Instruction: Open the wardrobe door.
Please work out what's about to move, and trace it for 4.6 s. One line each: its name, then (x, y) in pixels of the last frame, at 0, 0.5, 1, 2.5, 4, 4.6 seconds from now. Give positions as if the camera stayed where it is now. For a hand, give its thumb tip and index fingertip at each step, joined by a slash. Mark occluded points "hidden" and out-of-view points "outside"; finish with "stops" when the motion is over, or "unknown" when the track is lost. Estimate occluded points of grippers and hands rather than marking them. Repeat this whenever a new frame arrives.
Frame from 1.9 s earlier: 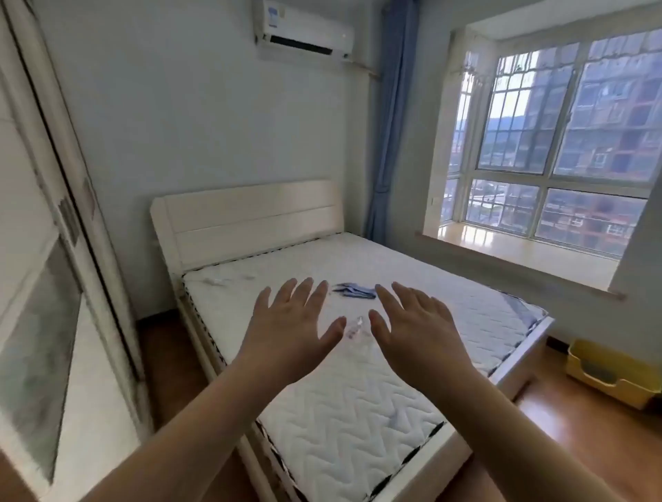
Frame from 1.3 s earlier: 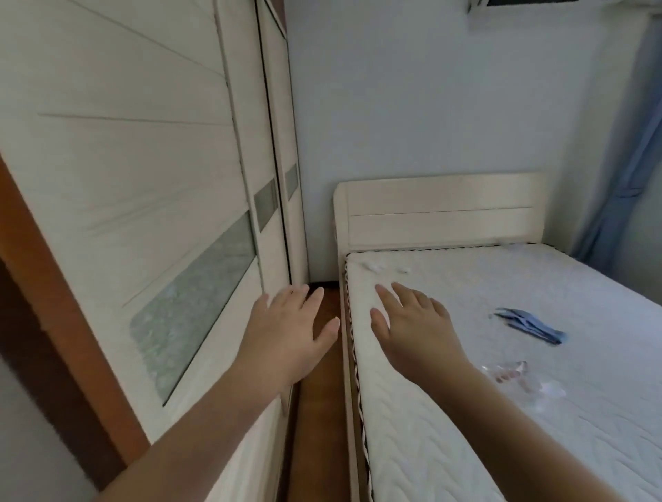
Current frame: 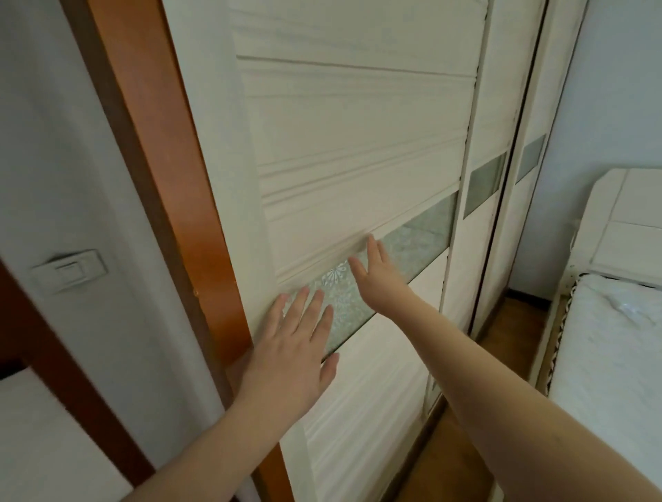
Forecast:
white sliding wardrobe door: (378, 191) (381, 196) (415, 182) (401, 167) (480, 139) (496, 131)
left hand: (337, 352)/(324, 315) (300, 345)/(294, 293) (341, 315)/(347, 266) (354, 276)/(331, 220) (451, 208)/(442, 172) (462, 190)/(462, 160)
right hand: (350, 257)/(370, 235) (345, 238)/(373, 231) (378, 220)/(402, 212) (323, 144)/(333, 87) (443, 130)/(451, 99) (465, 123)/(476, 92)

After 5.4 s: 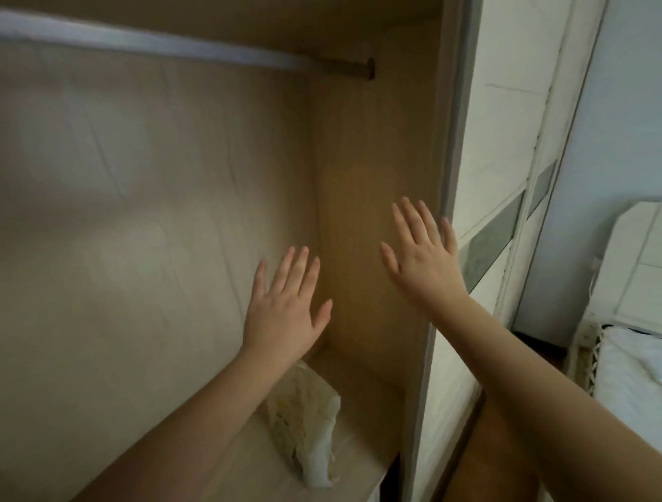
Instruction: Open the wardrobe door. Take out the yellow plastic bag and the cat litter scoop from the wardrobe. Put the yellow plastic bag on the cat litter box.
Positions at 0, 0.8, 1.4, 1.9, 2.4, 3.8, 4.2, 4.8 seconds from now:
left hand: (333, 297)/(317, 254) (253, 340)/(236, 313) (207, 454)/(179, 435) outside outside outside outside outside
right hand: (380, 240)/(395, 204) (304, 332)/(310, 299) (265, 412)/(254, 385) outside/(206, 489) outside outside outside outside

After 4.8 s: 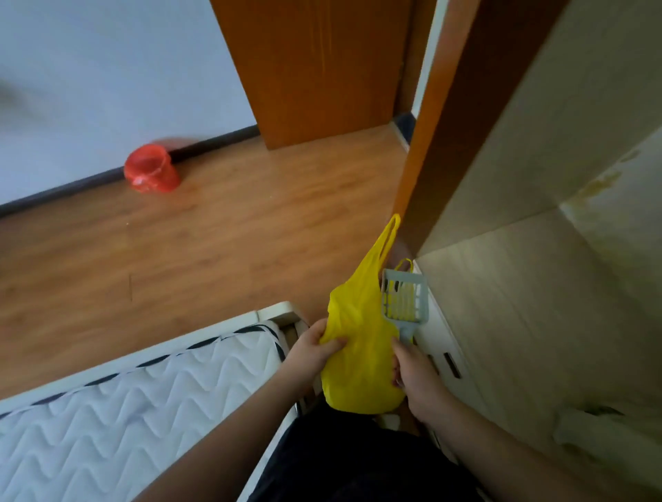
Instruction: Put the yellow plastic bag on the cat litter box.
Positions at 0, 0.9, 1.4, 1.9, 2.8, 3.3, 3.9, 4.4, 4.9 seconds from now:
yellow plastic bag: (360, 347) (193, 209) (101, 216) (51, 128) outside outside outside outside outside
light blue cat litter scoop: (404, 302) (228, 183) (116, 151) (50, 102) outside outside outside outside outside
left hand: (351, 338)/(347, 323) (209, 265)/(203, 237) (146, 261)/(138, 221) (58, 147)/(42, 138) outside outside outside outside outside
right hand: (391, 338)/(397, 360) (212, 203)/(206, 223) (120, 210)/(118, 212) (70, 143)/(75, 138) outside outside outside outside outside

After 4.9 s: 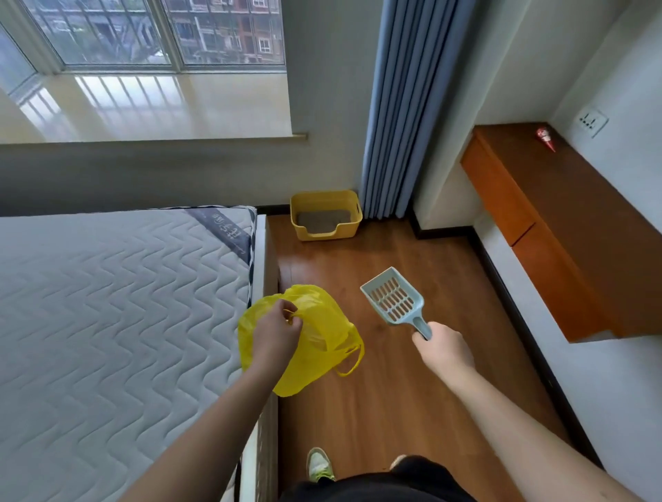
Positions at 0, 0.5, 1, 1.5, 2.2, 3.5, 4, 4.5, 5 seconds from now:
yellow plastic bag: (308, 340) (355, 326) (398, 253) (375, 240) (320, 201) (360, 145) (353, 145) (353, 137) (341, 152)
light blue cat litter scoop: (395, 299) (361, 253) (408, 194) (374, 197) (341, 166) (373, 122) (381, 114) (375, 114) (391, 122)
left hand: (297, 317)/(296, 310) (350, 280)/(357, 272) (382, 254)/(368, 235) (334, 220)/(338, 212) (292, 181)/(297, 191) (355, 139)/(347, 131) (314, 153)/(317, 149) (347, 125)/(335, 117) (320, 145)/(320, 148)
right hand: (418, 330)/(427, 346) (364, 295)/(373, 289) (410, 218)/(406, 227) (387, 226)/(392, 221) (344, 193)/(349, 188) (369, 138)/(361, 142) (376, 128)/(370, 130) (369, 126)/(363, 134) (389, 136)/(385, 141)

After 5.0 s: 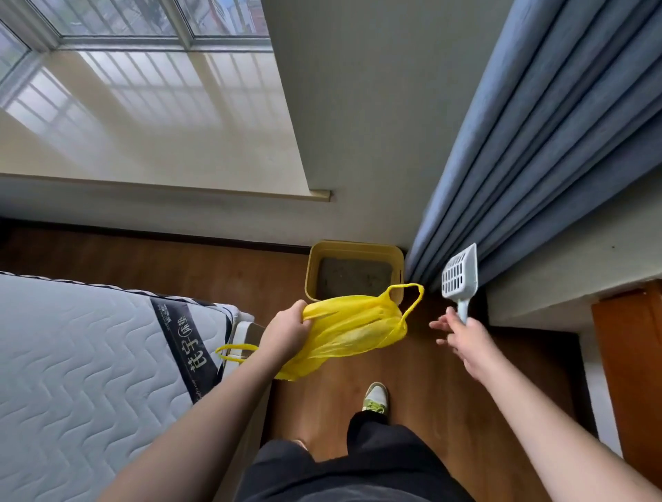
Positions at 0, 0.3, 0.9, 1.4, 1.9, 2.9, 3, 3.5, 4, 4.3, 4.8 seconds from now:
yellow plastic bag: (343, 329) (341, 341) (290, 360) (334, 332) (344, 324) (339, 331) (340, 334) (340, 329) (338, 330) (339, 325) (340, 324)
light blue cat litter scoop: (460, 277) (402, 244) (343, 302) (389, 285) (388, 286) (342, 341) (338, 355) (344, 346) (341, 350) (344, 339) (347, 347)
left hand: (306, 315)/(308, 312) (319, 314)/(314, 308) (259, 319)/(264, 321) (307, 318)/(300, 312) (311, 300)/(307, 298) (331, 345)/(331, 319) (330, 345)/(332, 319) (324, 328)/(329, 321) (324, 336)/(324, 327) (322, 330)/(330, 321) (326, 325)/(325, 319)
right hand: (448, 308)/(437, 320) (369, 301)/(377, 311) (334, 370)/(345, 359) (379, 333)/(388, 328) (382, 322)/(384, 318) (355, 341)/(353, 340) (353, 347)/(352, 349) (367, 340)/(355, 332) (360, 339)/(360, 340) (364, 334)/(363, 332) (362, 332)/(362, 332)

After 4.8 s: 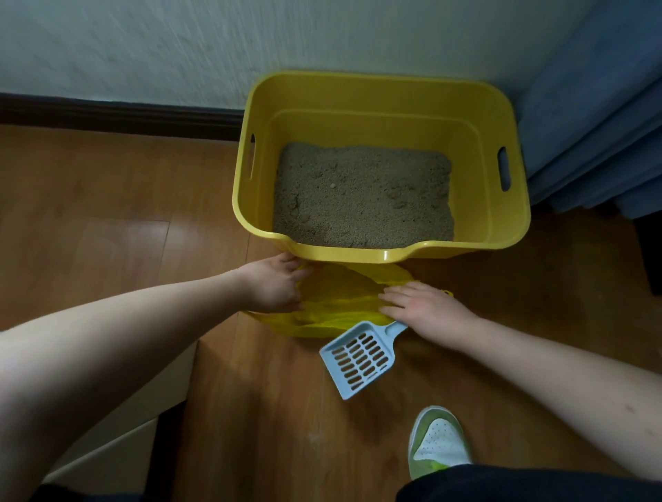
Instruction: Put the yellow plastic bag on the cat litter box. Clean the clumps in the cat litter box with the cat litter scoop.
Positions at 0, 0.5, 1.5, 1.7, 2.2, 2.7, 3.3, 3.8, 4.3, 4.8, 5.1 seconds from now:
light blue cat litter scoop: (360, 357) (366, 367) (382, 163) (371, 175) (328, 226) (309, 217) (309, 187) (326, 170) (341, 166) (348, 204) (345, 200)
left hand: (303, 305)/(299, 290) (294, 312)/(297, 292) (345, 263)/(344, 253) (288, 203)/(281, 187) (279, 199)/(258, 155) (280, 200)/(260, 153) (278, 201)/(264, 156) (278, 199)/(264, 149) (294, 187)/(282, 146) stops
right hand: (401, 317)/(395, 316) (409, 323)/(399, 325) (403, 204)/(402, 213) (415, 176)/(415, 201) (349, 225)/(362, 234) (325, 226)/(328, 234) (316, 199)/(322, 211) (338, 188)/(341, 209) (356, 193)/(352, 214) (358, 217)/(359, 233) (353, 210)/(351, 229)

